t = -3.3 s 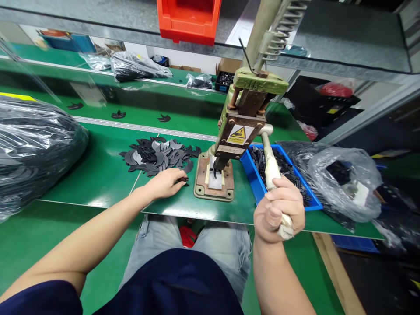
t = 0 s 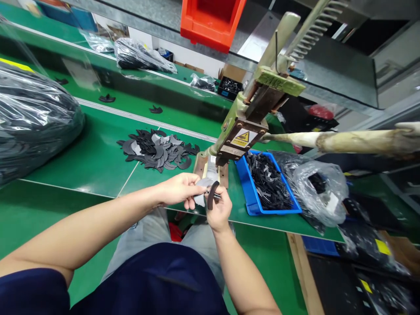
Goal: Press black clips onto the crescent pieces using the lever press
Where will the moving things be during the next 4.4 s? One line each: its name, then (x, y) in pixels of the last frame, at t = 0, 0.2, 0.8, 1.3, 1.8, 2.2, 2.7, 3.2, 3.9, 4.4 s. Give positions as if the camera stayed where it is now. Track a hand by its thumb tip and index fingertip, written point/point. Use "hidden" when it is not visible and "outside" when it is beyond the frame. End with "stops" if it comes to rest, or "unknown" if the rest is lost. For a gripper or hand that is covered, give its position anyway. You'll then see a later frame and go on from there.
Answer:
dark gray crescent piece: (204, 186) (204, 184) (201, 196) (206, 197) (209, 195) (193, 162) (201, 123) stops
black crescent piece with clip: (211, 194) (207, 190) (206, 196) (205, 198) (203, 185) hidden hidden hidden hidden hidden
small black clip: hidden hidden hidden hidden hidden hidden hidden hidden (291, 194) (226, 199)
left hand: (213, 189)/(198, 191) (209, 186)/(197, 186) (206, 189)/(194, 193) (209, 188)/(193, 191) (210, 192)/(202, 186) (196, 165)/(191, 167) (197, 120)/(197, 116) (190, 186)/(189, 188) (190, 197)/(190, 197) (225, 199)/(225, 200)
right hand: (207, 193)/(207, 192) (208, 194)/(206, 191) (206, 200)/(202, 198) (206, 201)/(203, 197) (210, 200)/(208, 196) (216, 207)/(214, 199) (243, 216)/(239, 210) (267, 199)/(270, 193) (292, 196)/(290, 190) (230, 204)/(230, 199)

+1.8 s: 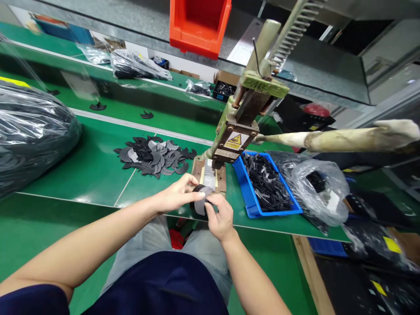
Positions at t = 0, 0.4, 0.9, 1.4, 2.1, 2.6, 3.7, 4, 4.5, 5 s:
tape-wrapped press lever: (341, 140) (341, 140) (341, 140) (341, 140) (341, 140) (341, 140) (341, 140) (341, 140) (338, 142) (304, 168)
dark gray crescent piece: (200, 199) (187, 166) (193, 128) stops
small black clip: hidden hidden hidden hidden (289, 194) (222, 203) (213, 213) (207, 189) (210, 171) (211, 171)
left hand: (206, 196)/(199, 190) (192, 169)/(187, 171) (192, 125)/(192, 120) (187, 191)/(187, 192) (188, 202)/(188, 201) (222, 202)/(222, 203) (211, 215)/(209, 216) (210, 197)/(207, 190) (207, 172)/(206, 172) (207, 172)/(209, 174)
right hand: (207, 204)/(205, 200) (213, 211)/(211, 203) (241, 219)/(237, 212) (266, 200)/(269, 194) (290, 195)/(288, 190) (227, 207)/(226, 202) (217, 217)/(216, 211) (241, 201)/(238, 197) (330, 159)/(360, 126) (309, 172)/(299, 179)

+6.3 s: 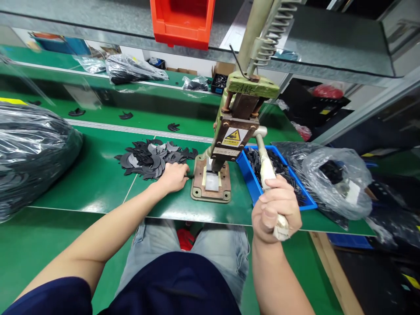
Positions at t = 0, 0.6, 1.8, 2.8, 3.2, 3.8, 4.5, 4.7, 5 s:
dark gray crescent piece: (188, 173) (199, 170) (208, 167) (211, 172) stops
dark gray crescent piece: hidden hidden hidden hidden (170, 174) (185, 171) (203, 167) stops
left hand: (187, 177)/(187, 173) (193, 176)/(197, 173) (215, 172)/(210, 169) (192, 155)/(191, 157) (174, 185)/(177, 178) (176, 224)/(190, 220) (206, 169)/(202, 170) (207, 170)/(201, 171) (209, 170)/(200, 171)

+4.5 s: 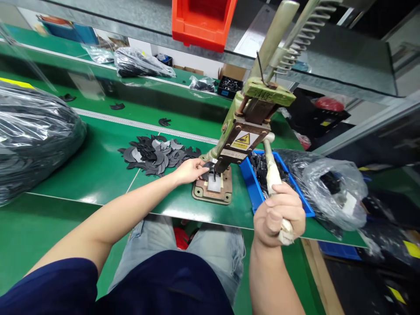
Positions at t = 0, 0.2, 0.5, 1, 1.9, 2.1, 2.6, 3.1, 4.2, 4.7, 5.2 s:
tape-wrapped press lever: (275, 182) (275, 182) (275, 181) (275, 181) (275, 182) (282, 182) (372, 143) stops
dark gray crescent piece: (215, 174) (215, 174) (215, 174) (215, 174) (215, 174) (215, 174) (209, 180) (212, 201) (209, 199) (206, 206) hidden
dark gray crescent piece: (207, 167) (208, 167) (209, 166) (209, 165) (211, 165) (209, 166) (194, 176) (196, 197) (198, 195) (197, 206) (187, 140)
left hand: (210, 170)/(205, 170) (211, 171)/(205, 171) (213, 171)/(203, 171) (214, 170)/(207, 170) (213, 172)/(206, 171) (214, 171)/(207, 173) (207, 178)/(195, 181) (211, 199)/(198, 200) (209, 194)/(197, 196) (207, 198)/(198, 192) (186, 143)/(185, 144)
right hand: (274, 210)/(270, 214) (275, 211)/(270, 213) (276, 211)/(271, 213) (276, 211)/(270, 213) (279, 209)/(273, 216) (291, 206)/(285, 206) (253, 182)/(264, 173) (205, 200)/(208, 200) (209, 205)/(207, 200) (208, 210)/(204, 206) (225, 217)/(222, 208)

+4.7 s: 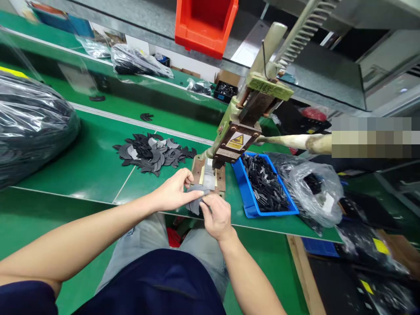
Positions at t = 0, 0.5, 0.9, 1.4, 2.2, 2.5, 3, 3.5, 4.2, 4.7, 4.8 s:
tape-wrapped press lever: (335, 144) (335, 144) (335, 144) (335, 144) (335, 144) (335, 144) (335, 144) (335, 144) (335, 144) (334, 153) (310, 168)
dark gray crescent piece: (196, 198) (187, 137) (189, 125) stops
small black clip: hidden hidden hidden hidden (273, 198) (280, 198) (221, 209) (214, 210) (207, 186) (210, 172) (211, 171)
left hand: (203, 194)/(194, 189) (183, 142)/(182, 144) (187, 134)/(187, 133) (185, 196)/(185, 193) (187, 196)/(186, 196) (187, 195)/(186, 196) (205, 209)/(210, 203) (209, 214)/(214, 204) (202, 187)/(204, 187) (203, 172)/(208, 173) (204, 173)/(209, 174)
right hand: (203, 205)/(200, 202) (218, 212)/(217, 204) (258, 213)/(258, 206) (274, 208)/(279, 203) (270, 200)/(271, 198) (276, 197)/(277, 196) (227, 215)/(226, 210) (219, 216)/(219, 210) (251, 198)/(246, 196) (335, 144)/(316, 153) (314, 164)/(301, 176)

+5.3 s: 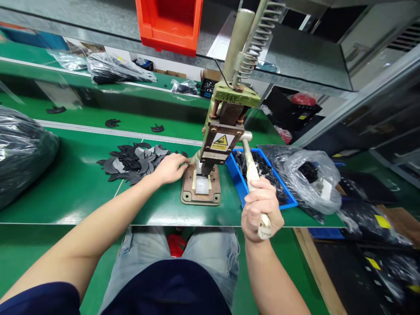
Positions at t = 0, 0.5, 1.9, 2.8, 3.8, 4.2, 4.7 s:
dark gray crescent piece: hidden hidden (179, 159) (195, 171) (200, 174) stops
left hand: (186, 165)/(189, 164) (185, 161)/(182, 154) (176, 157)/(178, 157) (198, 174)/(191, 175) (203, 175)/(200, 173) (172, 172)/(170, 167) (177, 171)/(180, 169)

